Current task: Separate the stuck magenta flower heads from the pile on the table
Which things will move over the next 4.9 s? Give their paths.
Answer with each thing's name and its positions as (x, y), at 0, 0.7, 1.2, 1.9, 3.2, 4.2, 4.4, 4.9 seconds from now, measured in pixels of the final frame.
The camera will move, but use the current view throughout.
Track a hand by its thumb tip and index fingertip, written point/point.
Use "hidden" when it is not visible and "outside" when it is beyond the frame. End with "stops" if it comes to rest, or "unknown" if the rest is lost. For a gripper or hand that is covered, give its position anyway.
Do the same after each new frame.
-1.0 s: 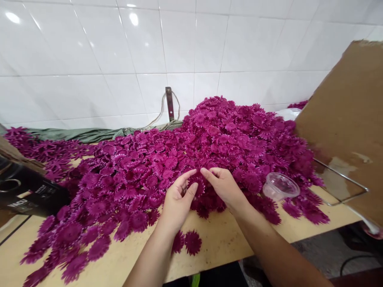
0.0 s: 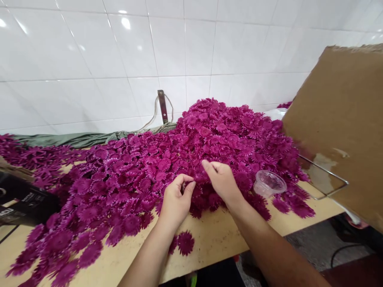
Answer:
magenta flower head: (195, 184) (192, 185) (189, 185) (190, 184) (183, 187) (188, 189) (188, 185) (180, 181)
left hand: (192, 183)/(193, 184) (198, 175)/(192, 185) (194, 185)/(191, 192) (196, 184)/(189, 194) (189, 183)/(180, 196) (189, 183)/(182, 199) (188, 178)/(184, 193) (180, 176)/(179, 190)
right hand: (204, 160)/(215, 175) (191, 182)/(189, 179) (205, 156)/(198, 161) (193, 173)/(192, 177) (202, 159)/(195, 154) (186, 192)/(187, 192) (189, 182)/(186, 186) (187, 171)/(184, 175)

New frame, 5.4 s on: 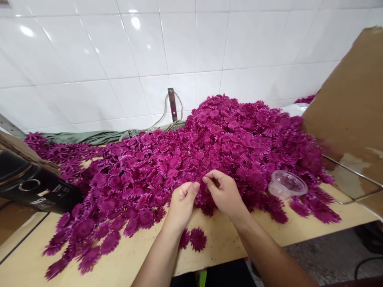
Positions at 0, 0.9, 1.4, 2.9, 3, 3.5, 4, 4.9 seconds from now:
magenta flower head: (201, 183) (202, 189) (201, 187) (207, 183) (209, 184) (206, 177) (216, 186) hidden
left hand: (200, 183)/(188, 200) (203, 182)/(195, 197) (204, 192)/(198, 197) (208, 175)/(202, 190) (209, 177)/(204, 190) (202, 177)/(202, 180) (214, 187)/(220, 179) (190, 158)/(185, 164)
right hand: (206, 177)/(205, 184) (200, 196)/(200, 193) (216, 168)/(212, 172) (204, 191)/(202, 190) (208, 187)/(204, 192) (226, 172)/(225, 176) (222, 182)/(217, 183) (221, 183)/(223, 192)

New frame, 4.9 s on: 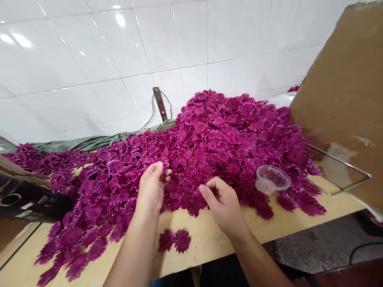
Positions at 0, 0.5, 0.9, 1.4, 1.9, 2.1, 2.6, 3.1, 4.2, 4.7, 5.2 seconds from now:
magenta flower head: (165, 166) (192, 183) (196, 180) (201, 180) (191, 187) (194, 183) (194, 183) (185, 188) (186, 186) (190, 187) (190, 189)
left hand: (170, 161)/(166, 167) (201, 181)/(201, 181) (198, 177)/(191, 191) (208, 186)/(202, 192) (198, 186)/(194, 193) (199, 184)/(193, 195) (200, 183)/(192, 194) (193, 187)/(192, 187) (185, 181)/(187, 193) (192, 189)/(190, 195) (189, 187)/(182, 203)
right hand: (200, 183)/(203, 192) (198, 188)/(195, 184) (196, 188)/(194, 181) (203, 180)/(204, 183) (212, 166)/(204, 156) (198, 182)/(196, 176) (199, 181)/(200, 185) (208, 167)/(203, 165) (207, 177)/(207, 179) (202, 187)/(203, 184) (189, 195)/(196, 191)

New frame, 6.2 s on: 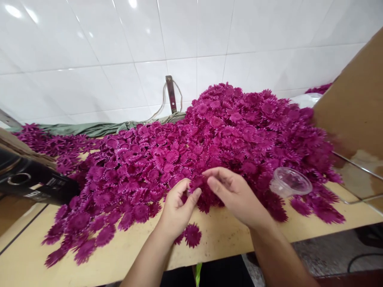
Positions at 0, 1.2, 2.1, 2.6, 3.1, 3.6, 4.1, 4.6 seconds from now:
magenta flower head: (197, 185) (203, 191) (211, 184) (206, 182) (206, 181) (204, 171) (218, 180) hidden
left hand: (201, 189)/(198, 196) (206, 195)/(201, 197) (214, 186)/(215, 182) (209, 184)/(201, 193) (209, 183)/(198, 197) (205, 179)/(200, 168) (221, 183)/(223, 182) (183, 166)/(183, 174)
right hand: (206, 178)/(201, 175) (203, 192)/(208, 198) (215, 184)/(216, 186) (207, 190)/(209, 182) (210, 179)/(212, 183) (220, 173)/(223, 173) (223, 173)/(225, 176) (213, 199)/(217, 197)

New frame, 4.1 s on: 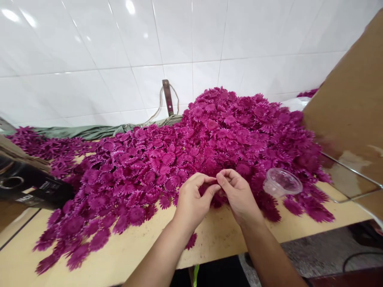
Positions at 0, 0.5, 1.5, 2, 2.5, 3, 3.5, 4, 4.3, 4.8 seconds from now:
magenta flower head: hidden hidden hidden hidden hidden (191, 160) (200, 172) (209, 174) (209, 176) (204, 177)
left hand: (216, 184)/(218, 183) (178, 168)/(179, 176) (199, 153)/(206, 147) (172, 175)/(176, 174) (177, 165)/(179, 162) (192, 164)/(186, 155) (197, 174)/(202, 181) (208, 179)/(205, 170) (208, 181)/(211, 170) (206, 178)/(211, 177)
right hand: (216, 174)/(220, 177) (208, 200)/(211, 198) (242, 149)/(245, 132) (195, 178)/(196, 181) (198, 168)/(198, 161) (193, 170)/(192, 167) (199, 176)/(203, 166) (211, 175)/(214, 173) (214, 177)/(215, 170) (209, 178)/(207, 174)

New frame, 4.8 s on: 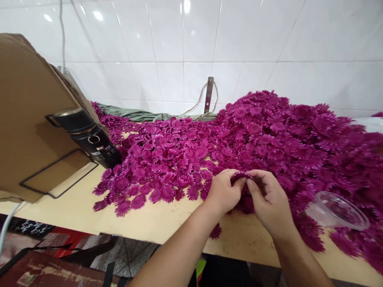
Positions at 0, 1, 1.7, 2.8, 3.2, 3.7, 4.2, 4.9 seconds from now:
magenta flower head: (242, 177) (237, 176) (229, 178) (235, 190) (230, 183) (229, 176) (227, 179) (228, 182)
left hand: (243, 179)/(248, 179) (244, 177)/(239, 184) (236, 172)/(232, 186) (242, 185)/(238, 192) (236, 178)/(226, 188) (237, 180)/(229, 186) (234, 174)/(222, 187) (230, 181)/(228, 185)
right hand: (250, 179)/(247, 175) (243, 173)/(237, 177) (233, 181)/(227, 180) (272, 154)/(270, 151) (231, 187)/(229, 182) (239, 169)/(232, 170) (231, 178)/(228, 174) (252, 168)/(248, 160)

